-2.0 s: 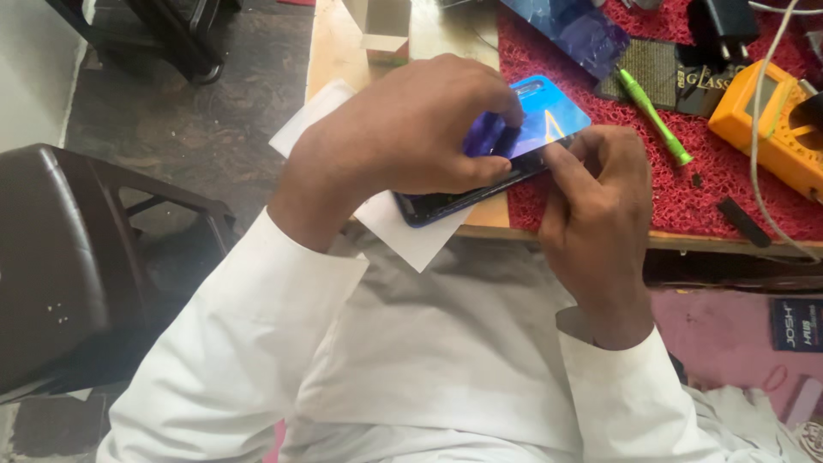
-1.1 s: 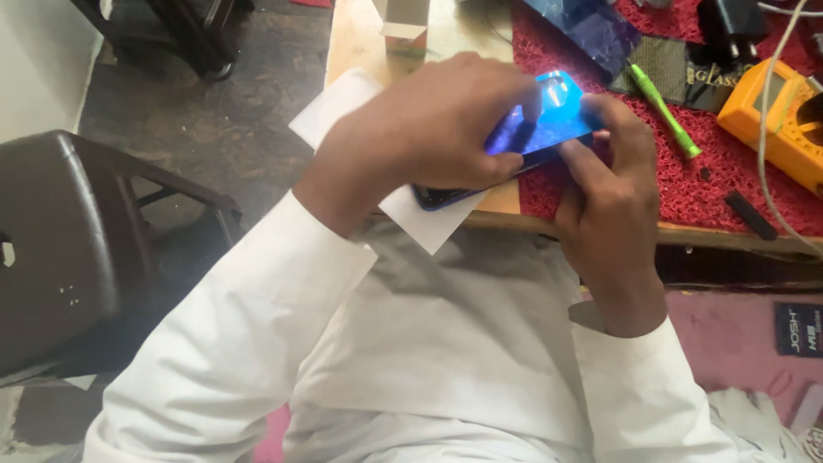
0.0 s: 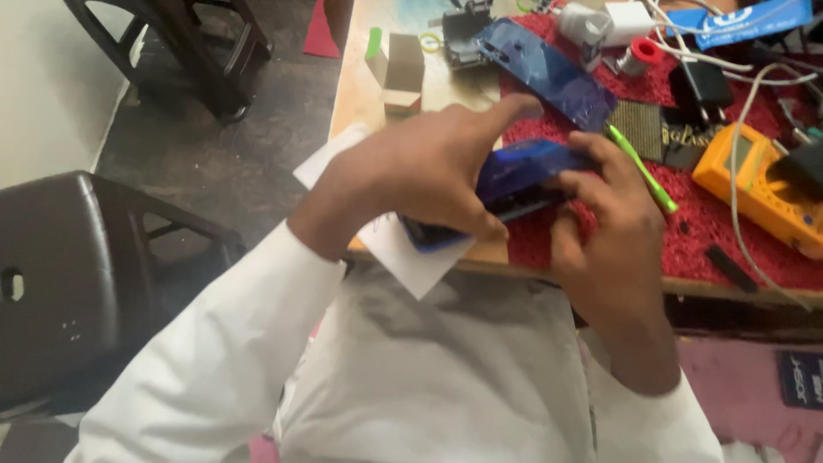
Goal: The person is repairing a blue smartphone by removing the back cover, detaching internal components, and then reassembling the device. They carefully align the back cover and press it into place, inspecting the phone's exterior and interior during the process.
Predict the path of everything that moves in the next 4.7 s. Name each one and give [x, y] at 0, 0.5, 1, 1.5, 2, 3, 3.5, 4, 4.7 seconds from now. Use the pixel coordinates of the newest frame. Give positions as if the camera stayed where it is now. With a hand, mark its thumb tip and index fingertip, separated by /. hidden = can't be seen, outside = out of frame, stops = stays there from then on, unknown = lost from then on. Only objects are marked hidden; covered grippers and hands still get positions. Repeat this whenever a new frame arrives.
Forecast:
glossy blue phone back cover: [504, 175] [502, 191] [501, 190] [492, 190] [478, 188] [483, 193] [477, 186] [477, 183] [488, 187]
opened smartphone body: [495, 208] [500, 227] [480, 220] stops
left hand: [491, 234]/[535, 96] [500, 239]/[509, 130] [490, 233]/[502, 134] [485, 227]/[486, 154] [470, 238]/[493, 146] [476, 246]/[484, 169] [469, 244]/[492, 147] [468, 242]/[487, 159] [460, 231]/[473, 164]
right hand: [569, 210]/[555, 178] [554, 227]/[548, 188] [562, 233]/[551, 196] [575, 231]/[551, 190] [585, 218]/[554, 181] [580, 238]/[549, 196] [572, 213]/[546, 183] [547, 201]/[535, 175] [553, 216]/[545, 190]

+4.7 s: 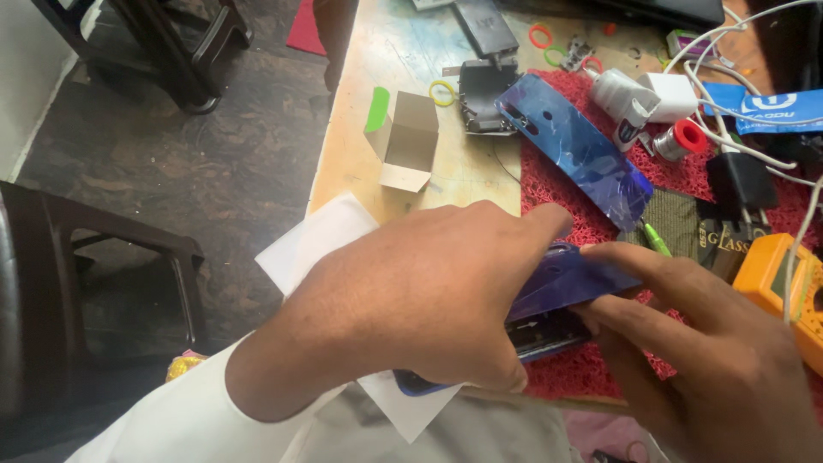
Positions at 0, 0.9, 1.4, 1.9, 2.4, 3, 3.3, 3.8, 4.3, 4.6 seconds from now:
glossy blue phone back cover: [525, 293] [532, 321] [533, 324] [527, 304] [527, 298] [524, 291] [524, 290] [526, 290] [516, 275] [515, 272]
opened smartphone body: [512, 337] [522, 355] [524, 356] [521, 348] [512, 341] stops
left hand: [496, 370]/[513, 269] [503, 373]/[537, 257] [496, 375]/[544, 228] [508, 380]/[554, 216] [501, 372]/[543, 237] [507, 388]/[538, 248] [501, 382]/[521, 264] [502, 383]/[519, 270] [500, 379]/[528, 249] [498, 376]/[528, 246]
right hand: [595, 331]/[589, 300] [608, 358]/[593, 333] [607, 382]/[593, 336] [611, 363]/[592, 314] [585, 343]/[589, 307] [595, 332]/[596, 307] [596, 325]/[603, 301] [591, 331]/[593, 299] [592, 316]/[583, 288] [596, 313]/[583, 288]

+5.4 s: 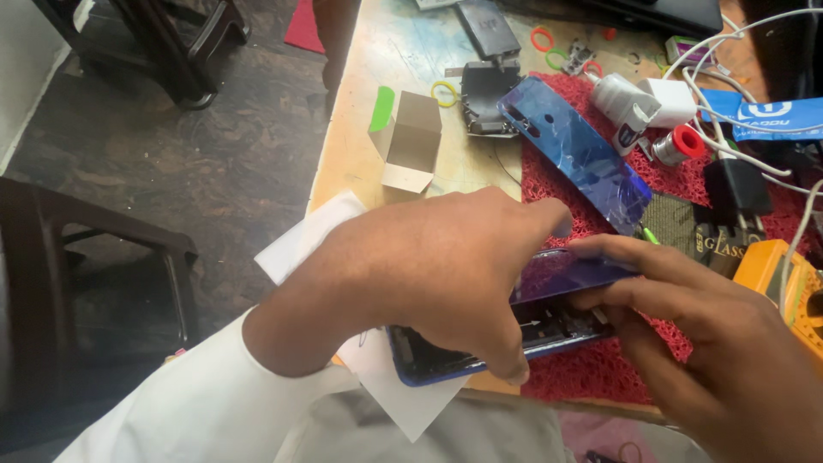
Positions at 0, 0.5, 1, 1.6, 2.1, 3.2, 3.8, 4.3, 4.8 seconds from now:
glossy blue phone back cover: [530, 279] [561, 310] [550, 321] [556, 315] [545, 310] [569, 331] [578, 318] [584, 313] [581, 308]
opened smartphone body: [504, 328] [549, 348] [563, 347] [577, 370] [544, 373] [560, 367] [556, 378] [583, 369] [584, 373]
left hand: [512, 380]/[520, 267] [524, 356]/[552, 261] [539, 382]/[561, 262] [586, 383]/[544, 317] [588, 385]/[543, 319] [584, 422]/[552, 299] [606, 380]/[573, 296] [621, 359]/[596, 287] [608, 342]/[596, 300]
right hand: [618, 320]/[590, 307] [611, 370]/[606, 326] [594, 386]/[592, 330] [597, 375]/[600, 313] [606, 374]/[593, 317] [609, 383]/[603, 321] [607, 371]/[600, 317] [612, 358]/[603, 317] [612, 349]/[601, 322]

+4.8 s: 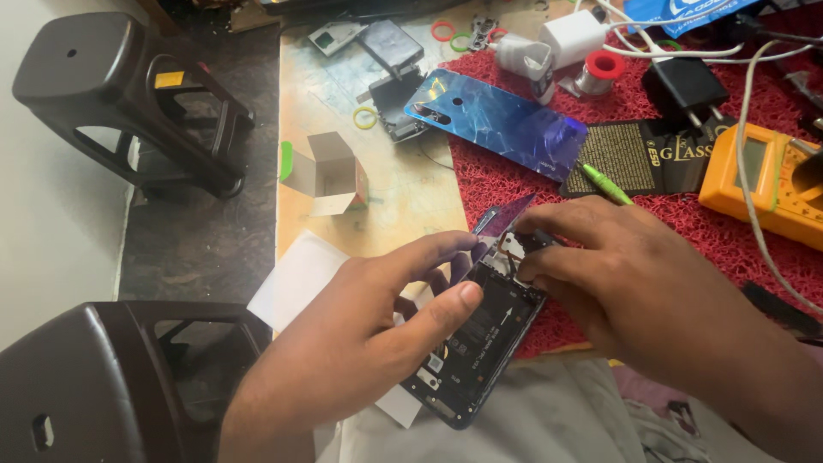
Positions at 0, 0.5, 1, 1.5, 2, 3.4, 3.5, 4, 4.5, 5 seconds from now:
glossy blue phone back cover: [457, 268] [453, 275] [467, 277] [463, 278] [459, 279] [462, 291] [457, 287] [454, 266] [470, 252] [468, 265]
left hand: [472, 293]/[486, 254] [473, 310]/[470, 258] [496, 320]/[464, 247] [494, 316]/[463, 247] [492, 312]/[461, 256] [496, 333]/[445, 245] [491, 329]/[440, 239] [484, 295]/[474, 246] [486, 281]/[477, 249] [496, 283]/[483, 243]
right hand: [549, 292]/[529, 269] [539, 298]/[532, 272] [541, 291]/[531, 263] [534, 295]/[524, 266] [546, 288]/[535, 262] [536, 322]/[526, 274] [537, 319]/[522, 281] [536, 273]/[532, 236] [538, 273]/[537, 233] [525, 277]/[529, 234]

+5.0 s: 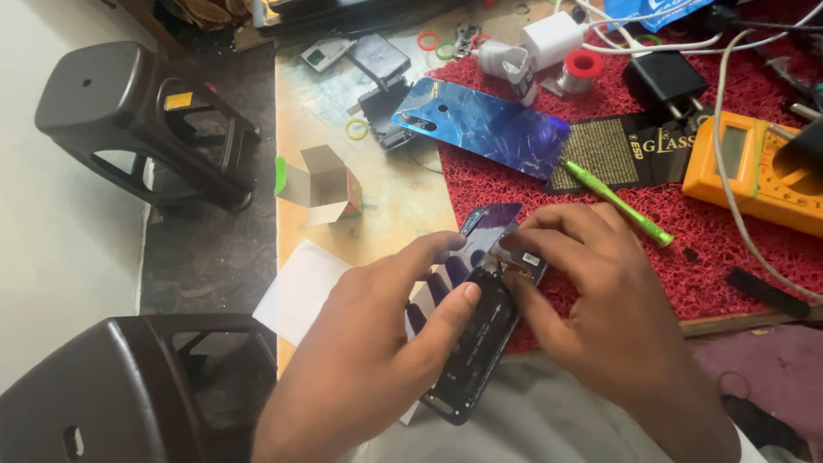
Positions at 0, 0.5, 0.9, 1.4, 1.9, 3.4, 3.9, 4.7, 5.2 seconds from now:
right hand: [513, 280]/[514, 237] [505, 282]/[511, 254] [501, 286]/[509, 262] [505, 273]/[515, 254] [507, 272]/[520, 246] [500, 261]/[513, 232] [505, 280]/[512, 262] [505, 274]/[518, 251] [499, 269]/[507, 252]

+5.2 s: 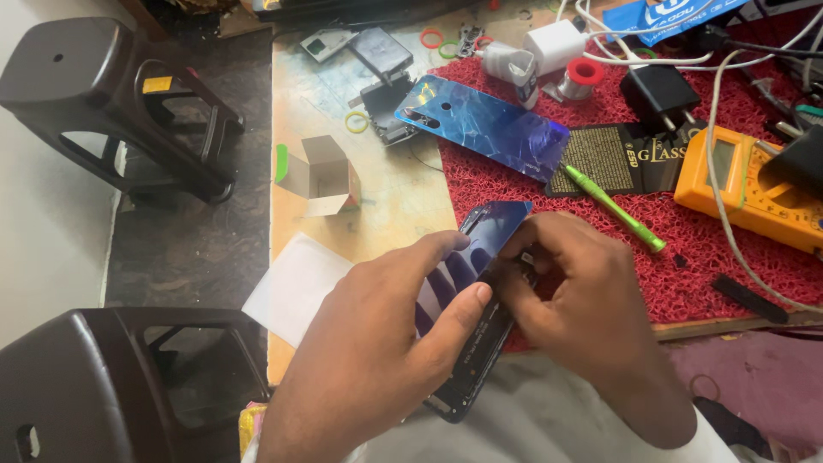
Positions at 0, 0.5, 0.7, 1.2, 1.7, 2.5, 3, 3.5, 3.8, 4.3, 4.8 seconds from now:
glossy blue phone back cover: [453, 270] [453, 271] [453, 271] [451, 270] [449, 271] [454, 275] [452, 277] [453, 278] [458, 246] [459, 263] [463, 260]
opened smartphone body: [475, 327] [474, 327] [475, 328] [473, 327] [472, 327] [476, 327] [475, 328] [476, 329] [482, 327] [502, 314] [502, 315]
left hand: [484, 294]/[465, 248] [484, 298]/[465, 253] [483, 297]/[465, 252] [484, 298]/[462, 251] [479, 299]/[461, 253] [480, 302]/[462, 254] [478, 304]/[464, 259] [477, 306]/[465, 257] [465, 291]/[501, 226] [487, 279]/[483, 274] [486, 277]/[485, 269]
right hand: [500, 267]/[509, 251] [497, 268]/[506, 253] [502, 270]/[510, 258] [511, 272]/[502, 263] [522, 272]/[511, 252] [530, 245]/[526, 225] [528, 241]/[524, 226] [529, 241]/[525, 223] [525, 251]/[519, 231] [522, 251]/[512, 226] [520, 250]/[512, 225]

